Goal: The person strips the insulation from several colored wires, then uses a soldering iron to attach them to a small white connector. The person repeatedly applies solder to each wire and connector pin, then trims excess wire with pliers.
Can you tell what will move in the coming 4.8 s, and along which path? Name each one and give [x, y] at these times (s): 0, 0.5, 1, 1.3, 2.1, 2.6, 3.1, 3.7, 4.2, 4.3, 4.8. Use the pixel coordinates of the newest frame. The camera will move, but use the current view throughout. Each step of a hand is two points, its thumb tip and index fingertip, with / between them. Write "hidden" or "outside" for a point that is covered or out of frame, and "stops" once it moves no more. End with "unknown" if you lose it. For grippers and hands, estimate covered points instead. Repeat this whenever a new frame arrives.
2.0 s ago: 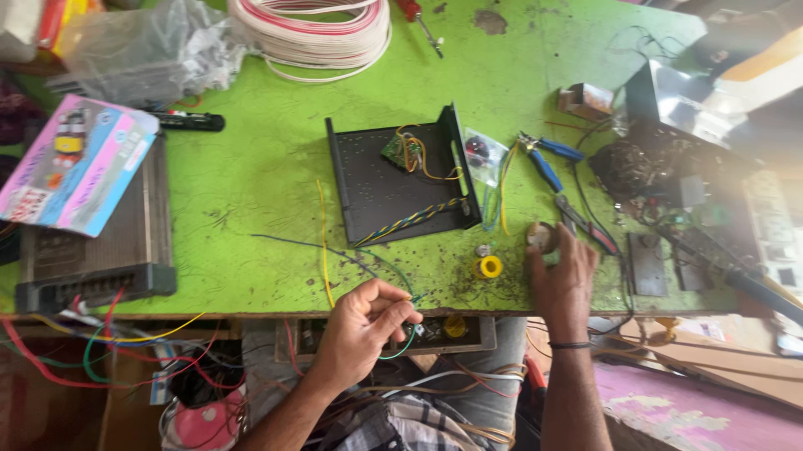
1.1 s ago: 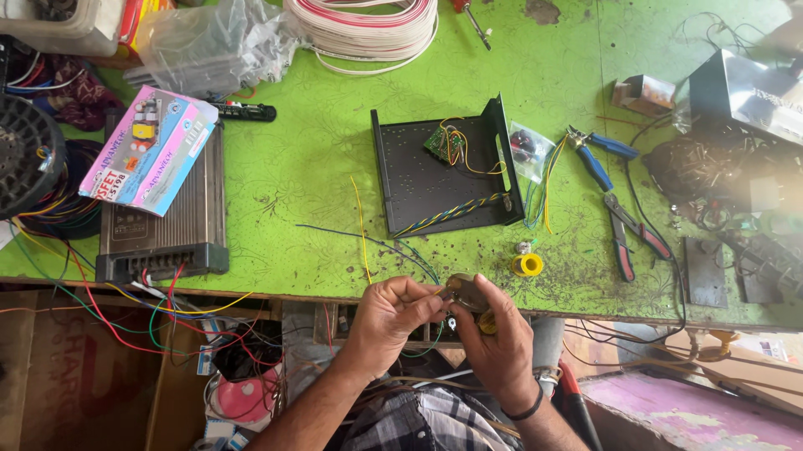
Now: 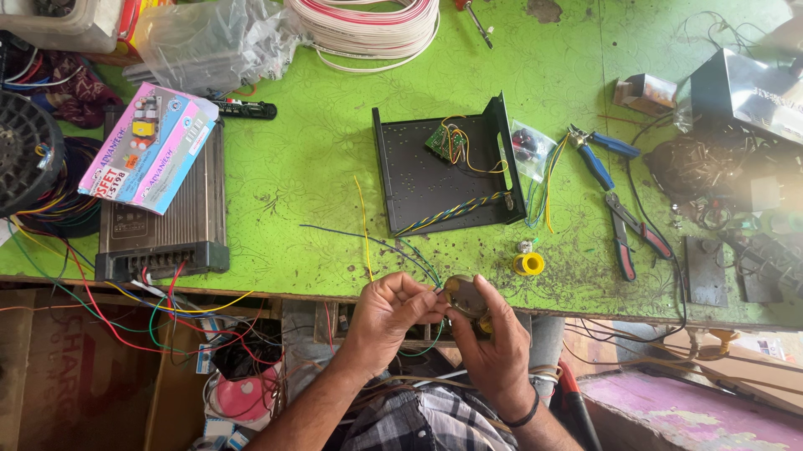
round flux tin: [464, 296] [505, 271] [467, 288] [462, 291] [499, 281] [581, 242] stops
yellow solder spool: [531, 263] [531, 263] [531, 263] [531, 263] [531, 263] [531, 263] [541, 260] [570, 261] stops
small white metal connector: [524, 247] [524, 247] [524, 247] [524, 247] [524, 247] [524, 247] [524, 247] [505, 242] [483, 236] [484, 236] [480, 241]
thin green wire: [437, 277] [452, 288] [445, 270] [444, 269] [451, 289] [453, 305] [465, 279] [454, 250] [465, 248] [462, 246] [442, 240]
thin yellow wire: [366, 238] [371, 242] [365, 245] [361, 247] [357, 254] [344, 246] [331, 253] [293, 274] [327, 257] [330, 258] [412, 246]
thin dark blue wire: [381, 242] [377, 239] [376, 233] [373, 232] [373, 231] [364, 229] [364, 242] [344, 252] [349, 232] [346, 233] [327, 251]
left hand: [429, 295]/[433, 300] [432, 289]/[433, 286] [437, 292]/[436, 292] [439, 295]/[436, 295] [440, 296]/[437, 296] [436, 284]/[438, 281] [447, 263]/[446, 262] [437, 199]/[432, 195] [449, 189]/[439, 188] [444, 183]/[434, 182] [429, 139]/[426, 138]
right hand: [453, 314]/[481, 277] [488, 290]/[523, 250] [455, 309]/[477, 269] [451, 312]/[469, 272] [480, 297]/[507, 268] [570, 255]/[609, 236] [531, 266]/[558, 246] [510, 248]/[515, 239] [494, 246]/[495, 237] stops

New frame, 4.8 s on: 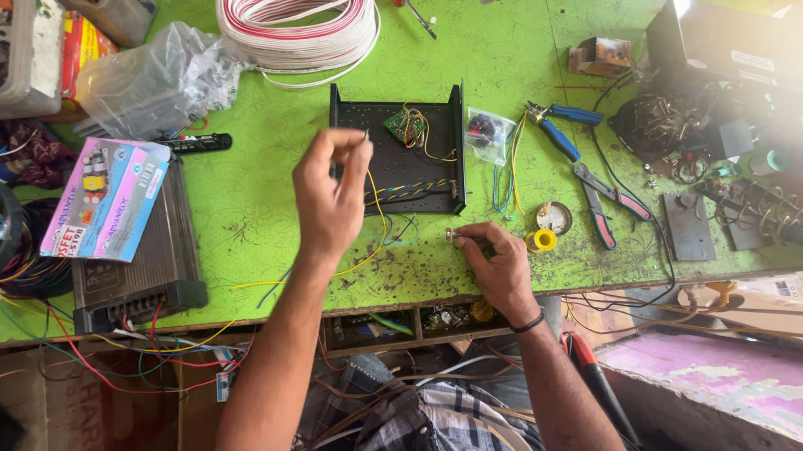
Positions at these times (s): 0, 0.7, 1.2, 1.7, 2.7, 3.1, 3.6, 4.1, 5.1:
small white metal connector: [452, 234] [428, 247] [457, 235] [435, 251] [419, 256] [411, 253] [418, 260] stops
blue-handled soldering iron: [792, 231] [792, 231] [792, 231] [792, 231] [792, 231] [792, 231] outside [643, 273] [553, 230]
thin green wire: [399, 243] [415, 224] [426, 230] [425, 227] [424, 227] [434, 236] [436, 235] [431, 230] [423, 228]
thin yellow wire: [370, 254] [319, 277] [320, 277] [321, 279] [320, 279] [384, 207] [389, 217] [387, 223] [385, 225]
thin dark blue wire: [286, 273] [330, 237] stops
left hand: [367, 146]/[365, 145] [406, 255]/[398, 257] [403, 255]/[396, 256] [403, 260]/[397, 261] [407, 264]/[398, 265] [399, 262]/[395, 263] [407, 267]/[403, 267] stops
right hand: [462, 241]/[464, 234] [439, 252]/[438, 245] [460, 243]/[461, 238] [445, 257]/[445, 251] [434, 259]/[433, 252] [601, 287]/[597, 275] outside [627, 286]/[648, 290] [506, 259]/[522, 226]

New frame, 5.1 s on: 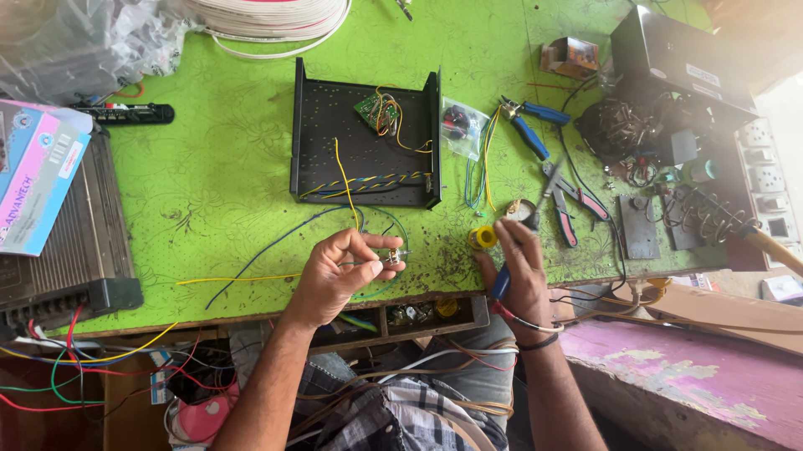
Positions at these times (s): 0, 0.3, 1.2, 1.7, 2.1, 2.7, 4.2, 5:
blue-handled soldering iron: [526, 229] [510, 232] [634, 321] [588, 297] [584, 297] [581, 330] [471, 328] [503, 329]
right hand: [478, 257]/[496, 224] [478, 258]/[476, 232] [678, 328]/[663, 322] [609, 301]/[608, 299] [607, 301]/[606, 299] [596, 351]/[610, 329] [479, 353]/[501, 335] [492, 352]/[518, 342]

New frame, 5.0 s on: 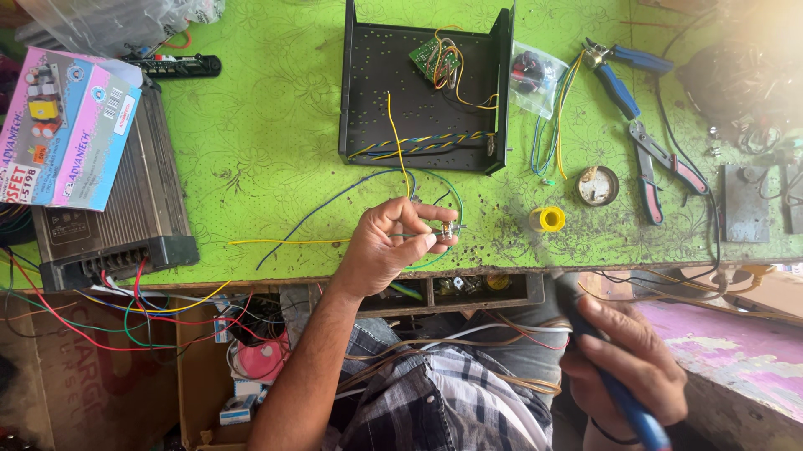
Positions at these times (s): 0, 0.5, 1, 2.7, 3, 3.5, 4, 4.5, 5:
small white metal connector: [447, 229] [449, 233] [504, 215] [477, 216] stops
blue-handled soldering iron: [583, 328] [520, 204] [595, 192] outside outside outside hidden hidden hidden
red and black wire stripper: [659, 168] [659, 168] [659, 168] [659, 168] [659, 168] [659, 168] [659, 154] [703, 156] [507, 314]
thin green wire: [453, 190] [452, 189] [407, 208] [390, 212] stops
thin yellow wire: [408, 188] [407, 189] [394, 221] stops
left hand: [431, 237]/[421, 238] [431, 240]/[423, 240] [323, 232]/[346, 193] [423, 309]/[435, 286] [416, 310]/[422, 290] [449, 306]/[453, 287] [466, 303]/[470, 285] [452, 294]/[453, 286] [469, 306]/[469, 300]
right hand: [559, 344]/[592, 336] [470, 250]/[467, 227] [519, 231]/[519, 221] outside outside [738, 230]/[743, 230] [643, 179]/[690, 151] [680, 174]/[700, 170] [492, 335]/[503, 294]

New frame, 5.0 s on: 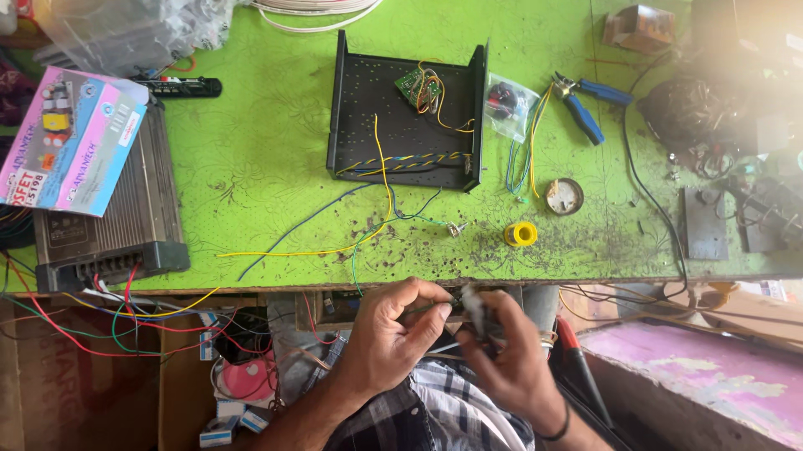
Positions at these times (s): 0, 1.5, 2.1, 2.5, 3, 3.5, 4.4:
round flux tin: [563, 195] [563, 195] [587, 213] [462, 293] [456, 296] [458, 296] [569, 211]
red and black wire stripper: [481, 319] [603, 225] [611, 234] stops
left hand: [445, 310]/[445, 305] [427, 295]/[429, 288] [437, 299]/[430, 295] [435, 306]/[427, 305] [433, 305]/[427, 301] [432, 304]/[426, 302] [430, 294]/[423, 294]
right hand: [468, 341]/[478, 302] [578, 235]/[622, 215] [554, 223]/[595, 199] [449, 312]/[479, 271] [446, 313]/[466, 278] [447, 312]/[468, 277] [499, 246]/[499, 220]

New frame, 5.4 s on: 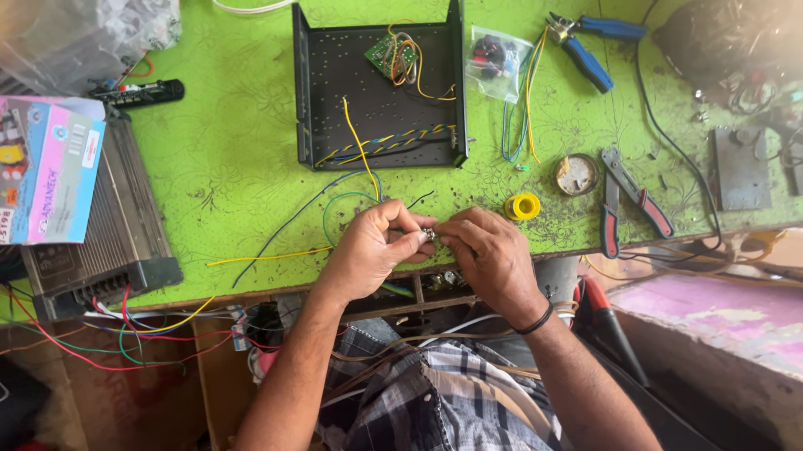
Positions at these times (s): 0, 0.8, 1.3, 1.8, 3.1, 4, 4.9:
blue-handled soldering iron: hidden hidden hidden hidden [658, 254] [537, 317] [540, 311]
right hand: [447, 240]/[442, 230] [583, 268]/[594, 258] [753, 302]/[766, 306] unknown

